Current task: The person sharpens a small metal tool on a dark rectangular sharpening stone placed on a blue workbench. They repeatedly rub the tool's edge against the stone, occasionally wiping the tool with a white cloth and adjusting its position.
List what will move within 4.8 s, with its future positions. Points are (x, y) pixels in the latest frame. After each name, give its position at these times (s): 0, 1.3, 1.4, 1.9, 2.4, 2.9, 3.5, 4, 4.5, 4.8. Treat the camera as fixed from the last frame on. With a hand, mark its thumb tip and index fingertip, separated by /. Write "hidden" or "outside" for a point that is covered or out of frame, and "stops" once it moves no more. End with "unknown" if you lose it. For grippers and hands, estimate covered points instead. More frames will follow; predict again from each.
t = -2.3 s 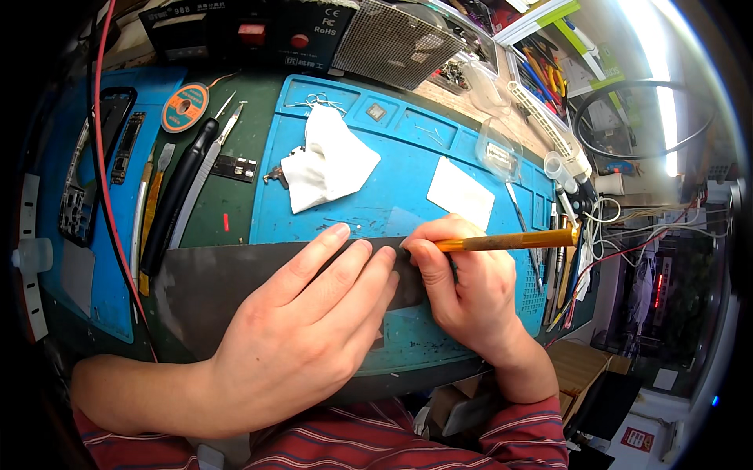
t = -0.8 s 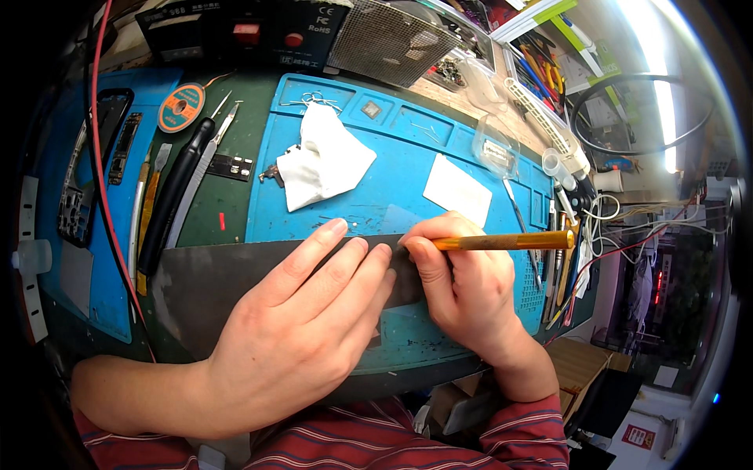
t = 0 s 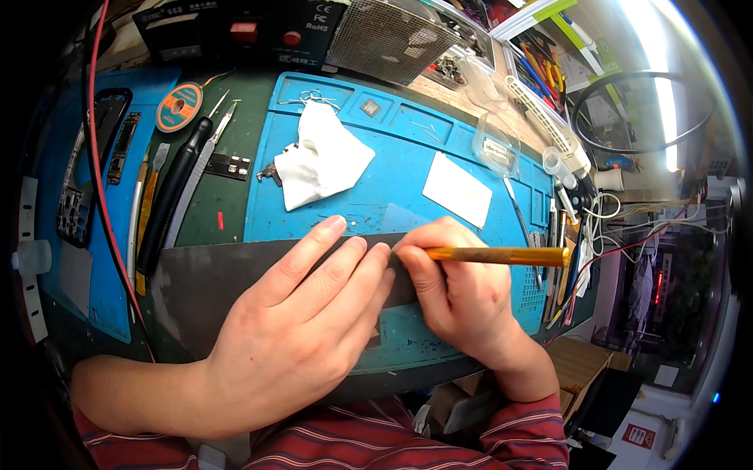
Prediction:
gold-handled craft knife: (485, 255) (496, 246) (494, 249) (492, 247) (485, 248) (483, 244) (491, 239) (486, 248) (481, 251) (491, 236)

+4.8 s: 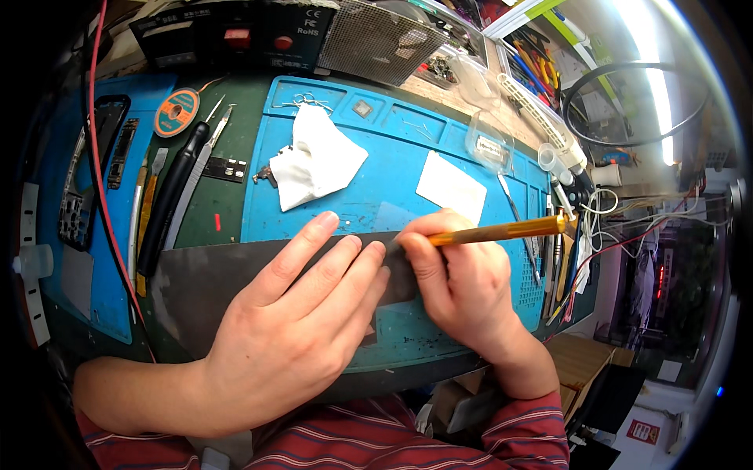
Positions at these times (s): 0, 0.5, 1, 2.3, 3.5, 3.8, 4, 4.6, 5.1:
gold-handled craft knife: (485, 233) (490, 232) (515, 217) (496, 232) (468, 255) stops
white wiping cloth: (316, 160) (316, 160) (316, 160) (331, 159) (400, 257) (399, 255) stops
left hand: (351, 331)/(374, 271) (350, 330)/(374, 271) (350, 332)/(373, 276) (309, 192)/(324, 159) (379, 268)/(407, 239) (377, 266)/(411, 239) (373, 264)/(409, 235) stops
right hand: (398, 245)/(405, 239) (406, 240)/(413, 236) (444, 227)/(431, 213) (461, 235)/(423, 208) (482, 261)/(430, 222) (476, 263)/(425, 218) (476, 262)/(422, 216) (477, 257)/(419, 214) (469, 269)/(418, 216)

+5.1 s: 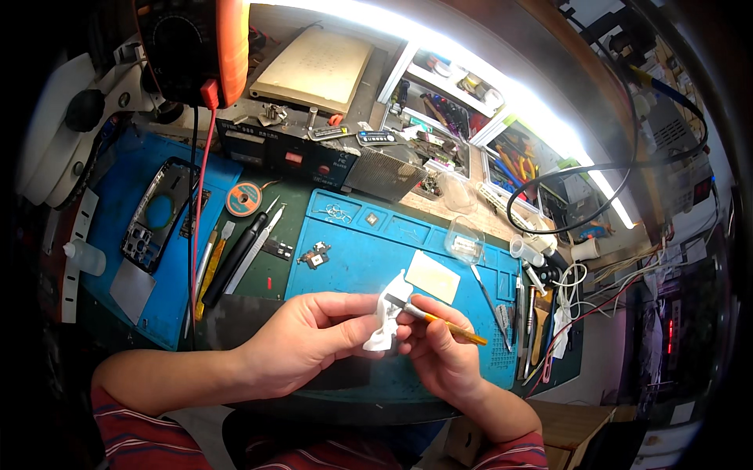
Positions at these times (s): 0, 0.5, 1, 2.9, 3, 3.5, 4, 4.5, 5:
gold-handled craft knife: (437, 321) (437, 324) (437, 327) (430, 346) (430, 346) (427, 353) (441, 350) (480, 313) (455, 323)
white wiping cloth: (387, 314) (388, 315) (387, 313) (384, 315) (384, 315) (383, 316) (378, 318) (349, 265) (349, 265)
left hand: (372, 322)/(399, 303) (372, 320)/(401, 310) (370, 319)/(399, 310) (364, 319)/(386, 309) (364, 319)/(387, 309) (361, 317)/(389, 309) (361, 310)/(374, 295) (345, 351)/(376, 326) (346, 362)/(370, 328)
right hand: (439, 330)/(406, 294) (436, 336)/(409, 298) (429, 339)/(407, 303) (401, 355)/(400, 349) (401, 355)/(401, 349) (392, 362)/(389, 363) (417, 359)/(405, 317) (421, 313)/(421, 304) (393, 322)/(399, 314)

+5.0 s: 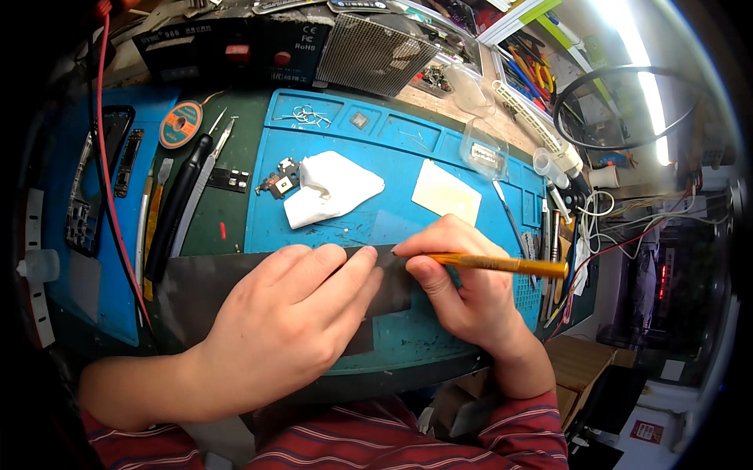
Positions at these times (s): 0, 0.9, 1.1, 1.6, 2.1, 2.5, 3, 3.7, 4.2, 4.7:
gold-handled craft knife: (484, 262) (483, 245) (479, 247) (480, 255) (477, 262) (482, 255) stops

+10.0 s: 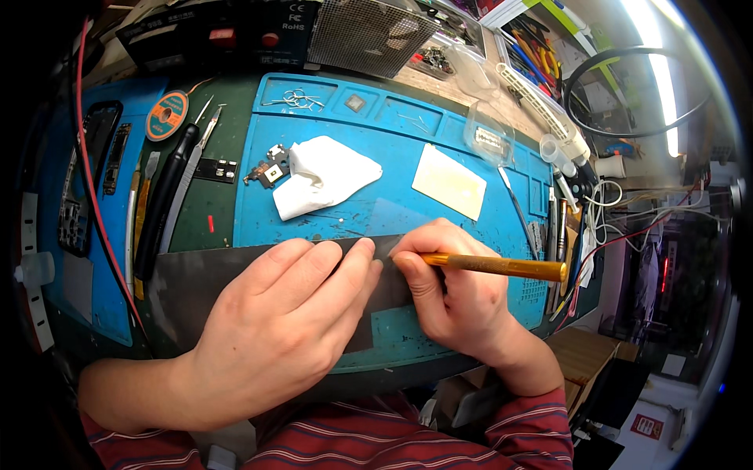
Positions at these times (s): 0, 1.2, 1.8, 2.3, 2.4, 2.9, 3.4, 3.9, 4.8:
gold-handled craft knife: (481, 264) (481, 257) (472, 263) (438, 257) (455, 237) (449, 245) (438, 257) (437, 264) (442, 262)

